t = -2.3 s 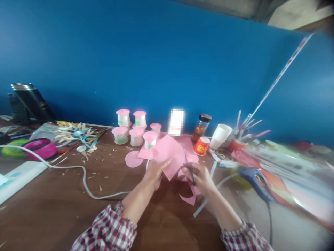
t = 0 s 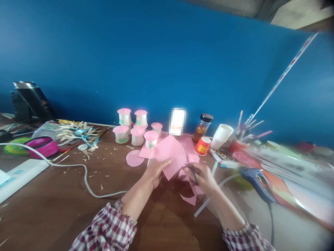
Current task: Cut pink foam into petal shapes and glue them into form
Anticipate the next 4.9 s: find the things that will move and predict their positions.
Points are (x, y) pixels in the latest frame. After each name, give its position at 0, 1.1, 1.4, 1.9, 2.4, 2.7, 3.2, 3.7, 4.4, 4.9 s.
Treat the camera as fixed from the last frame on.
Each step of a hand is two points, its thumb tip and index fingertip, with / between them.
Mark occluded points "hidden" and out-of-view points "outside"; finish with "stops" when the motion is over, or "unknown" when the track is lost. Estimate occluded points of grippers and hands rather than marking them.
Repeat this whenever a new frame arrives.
right hand: (184, 170)/(184, 170) (184, 171)/(187, 173) (184, 171)/(188, 174) (185, 170)/(186, 172) (185, 170)/(186, 173) (184, 170)/(186, 173) (185, 171)/(189, 176) (185, 172)/(187, 174) stops

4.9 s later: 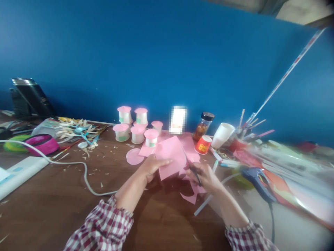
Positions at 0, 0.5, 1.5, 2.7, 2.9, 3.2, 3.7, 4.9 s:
pink foam sheet: (171, 155) (171, 155) (177, 147) (169, 150) (168, 150) stops
black-handled scissors: (194, 171) (194, 171) (195, 166) (183, 173) stops
right hand: (185, 172)/(186, 172) (185, 172)/(186, 173) (188, 162)/(191, 171) (175, 171)/(174, 168) (175, 170)/(174, 168) (177, 168)/(175, 171) (176, 169)/(174, 168) (177, 168)/(176, 171)

